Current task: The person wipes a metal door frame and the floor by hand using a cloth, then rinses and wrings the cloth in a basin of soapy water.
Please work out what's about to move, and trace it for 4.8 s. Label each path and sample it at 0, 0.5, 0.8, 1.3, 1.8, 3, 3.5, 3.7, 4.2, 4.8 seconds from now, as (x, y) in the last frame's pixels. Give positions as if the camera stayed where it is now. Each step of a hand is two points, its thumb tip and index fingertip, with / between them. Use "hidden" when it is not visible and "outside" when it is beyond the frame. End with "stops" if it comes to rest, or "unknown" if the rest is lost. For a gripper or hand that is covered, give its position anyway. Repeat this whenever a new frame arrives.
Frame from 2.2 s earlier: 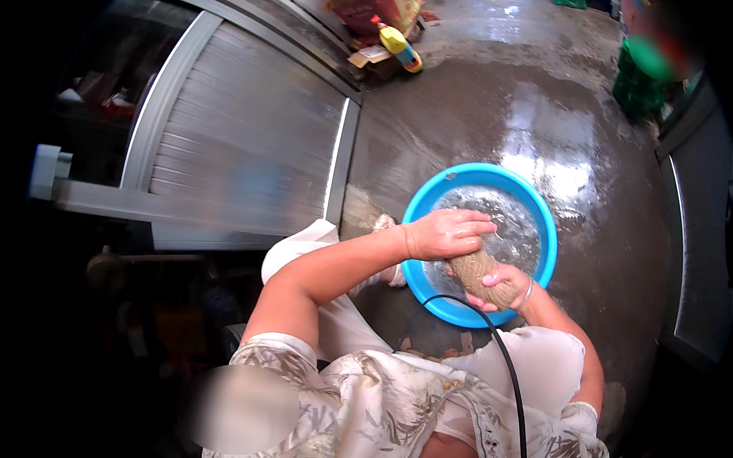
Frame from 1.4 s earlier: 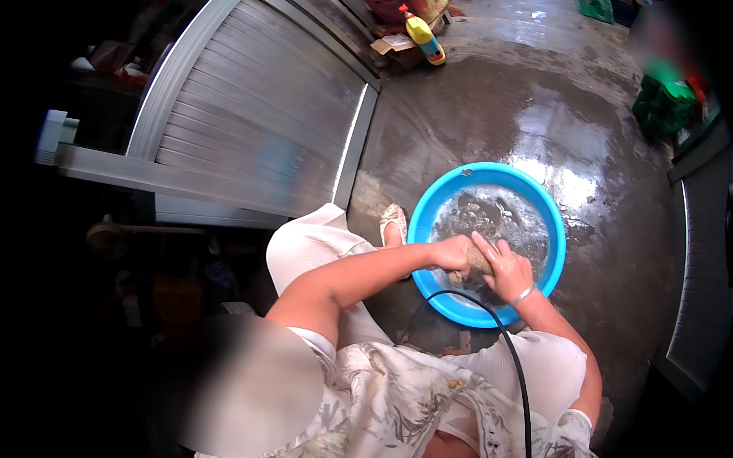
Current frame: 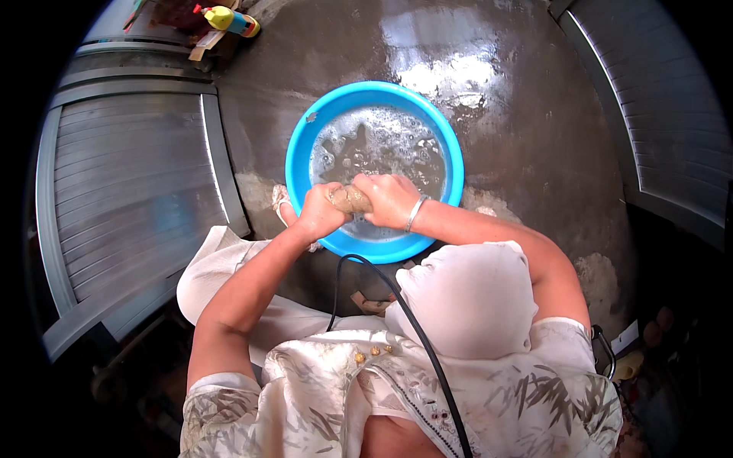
beige cloth: (350, 200) (366, 173) (367, 138) (427, 58) (562, 17) (596, 67) (546, 58) (570, 33) (569, 58) (543, 170)
left hand: (350, 214)/(349, 201) (363, 190)/(354, 162) (347, 124)/(345, 109) (414, 19)/outside outside (554, 112)/(542, 74) outside outside outside (480, 202)/(484, 200)
right hand: (367, 211)/(363, 191) (380, 188)/(376, 159) (380, 168)/(392, 107) (501, 76)/(505, 61) (569, 87)/(598, 36) (592, 177)/(577, 72) (653, 126)/(658, 97) (654, 136)/(690, 84) (683, 112)/(683, 93) (588, 239)/(592, 231)

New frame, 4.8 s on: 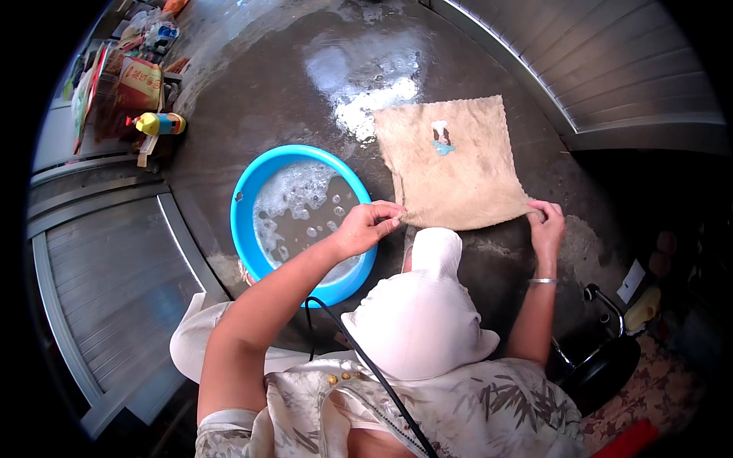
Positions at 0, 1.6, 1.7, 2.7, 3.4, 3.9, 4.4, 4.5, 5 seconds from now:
beige cloth: (452, 164) (529, 165) (515, 156) (491, 77) (400, 12) (302, 55) (253, 117) (261, 137) (380, 79)
left hand: (395, 220)/(400, 217) (302, 174)/(294, 159) (300, 174)/(291, 160) (285, 183)/(280, 166) (318, 171)/(317, 135) (312, 172)/(318, 139) (319, 161)/(322, 147) (318, 163)/(320, 146) (334, 177)/(335, 166)
right hand: (534, 209)/(535, 199) (504, 159)/(522, 151) (485, 150)/(503, 139) (471, 72)/(483, 59) (371, 16)/(375, 4) (302, 56)/(300, 47) (255, 135)/(251, 133) (267, 149)/(262, 147) (361, 110)/(359, 95)

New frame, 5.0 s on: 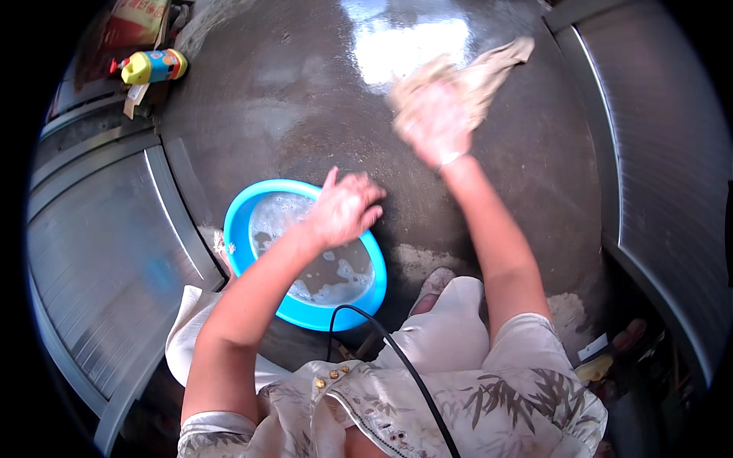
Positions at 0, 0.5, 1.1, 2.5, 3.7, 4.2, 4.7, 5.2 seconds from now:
beige cloth: (456, 89) (508, 158) (292, 143) (546, 288) (534, 283) (467, 195) (509, 283) (522, 264)
left hand: (371, 210)/(374, 193) (368, 247)/(356, 234) (365, 259)/(355, 240) (287, 277)/(289, 260) (273, 290)/(274, 276) (295, 297)/(298, 283) (280, 300)/(279, 287) (286, 297)/(284, 284)
right hand: (419, 119)/(422, 97) (489, 179)/(507, 151) (303, 186)/(286, 178) (521, 291)/(537, 287) (528, 296)/(540, 286) (441, 212)/(445, 191) (479, 303)/(489, 289) (540, 282)/(545, 263)

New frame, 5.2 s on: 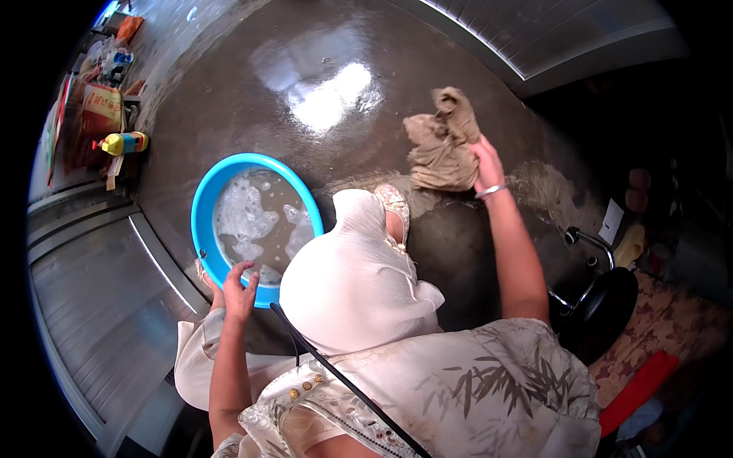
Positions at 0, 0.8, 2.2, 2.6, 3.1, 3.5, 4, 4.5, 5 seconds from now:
beige cloth: (443, 143) (413, 136) (361, 3) (467, 64) (496, 94) (366, 21) outside (493, 80) (461, 61)
left hand: (255, 277)/(251, 265) (252, 251)/(249, 238) (284, 238)/(275, 215) (278, 232)/(272, 211) (287, 244)/(284, 223) (309, 153)/(306, 110) (318, 131)/(322, 110) (317, 146)/(319, 109) (316, 149)/(319, 109)
right hand: (470, 147)/(465, 133) (406, 140)/(403, 117) (362, 14)/(355, 4) (476, 91)/(468, 69) (477, 96)/(484, 88) (355, 45)/(343, 31) outside (496, 91)/(496, 83) (424, 50)/(437, 40)

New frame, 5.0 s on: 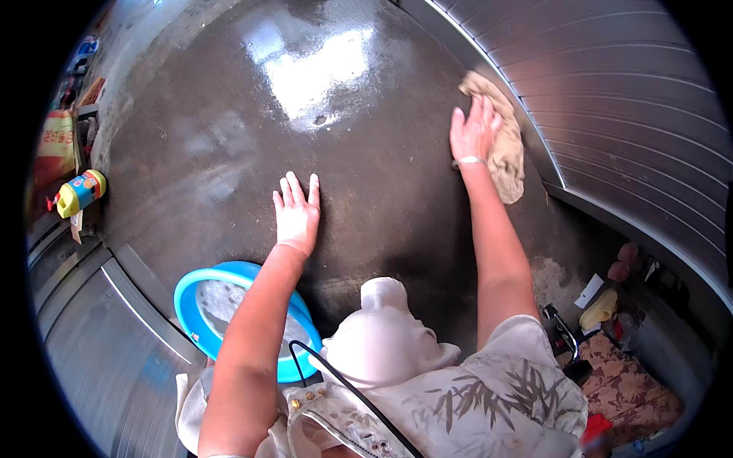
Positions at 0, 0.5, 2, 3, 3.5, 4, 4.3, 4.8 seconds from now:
beige cloth: (498, 135) (421, 35) (451, 180) (472, 205) (362, 253) stops
blue plastic basin: (249, 321) (249, 321) (249, 321) (249, 321) (254, 311) (215, 247) (204, 154) (209, 139)
left hand: (306, 221)/(310, 173) (306, 221)/(310, 174) (308, 226)/(308, 178) (256, 356)/(247, 354) (272, 360)/(267, 354) (233, 315)/(226, 306) (197, 232)/(192, 221) (204, 246)/(207, 234)
right hand: (456, 109)/(476, 95) (381, 46)/(392, 17) (461, 224)/(468, 211) (441, 220)/(461, 199) (313, 322)/(306, 286) (292, 261)/(282, 237) (280, 165)/(281, 151) (358, 238)/(354, 199)

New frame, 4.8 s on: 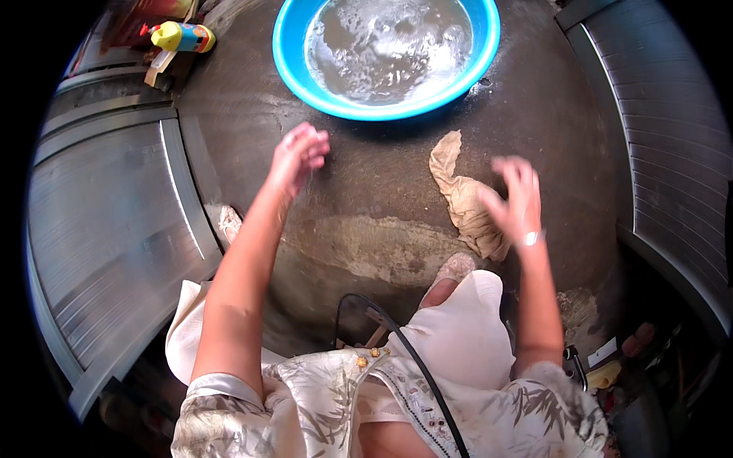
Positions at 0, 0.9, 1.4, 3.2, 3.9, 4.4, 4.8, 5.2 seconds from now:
beige cloth: (472, 206) (367, 153) (273, 163) (403, 162) (478, 239) (588, 348) (619, 332) (550, 189)
left hand: (315, 131)/(315, 127) (374, 167)/(384, 134) (307, 197)/(303, 165) (433, 208)/(444, 188) (438, 239)/(453, 201) (553, 348)/(585, 309) (505, 320)/(530, 264) (534, 141)/(522, 101)
right hand: (480, 191)/(493, 156) (503, 221)/(519, 195) (493, 223)/(516, 190) (496, 223)/(513, 188) (464, 258)/(444, 199) (598, 341)/(603, 288) (639, 333)/(640, 317) (570, 164)/(577, 102)

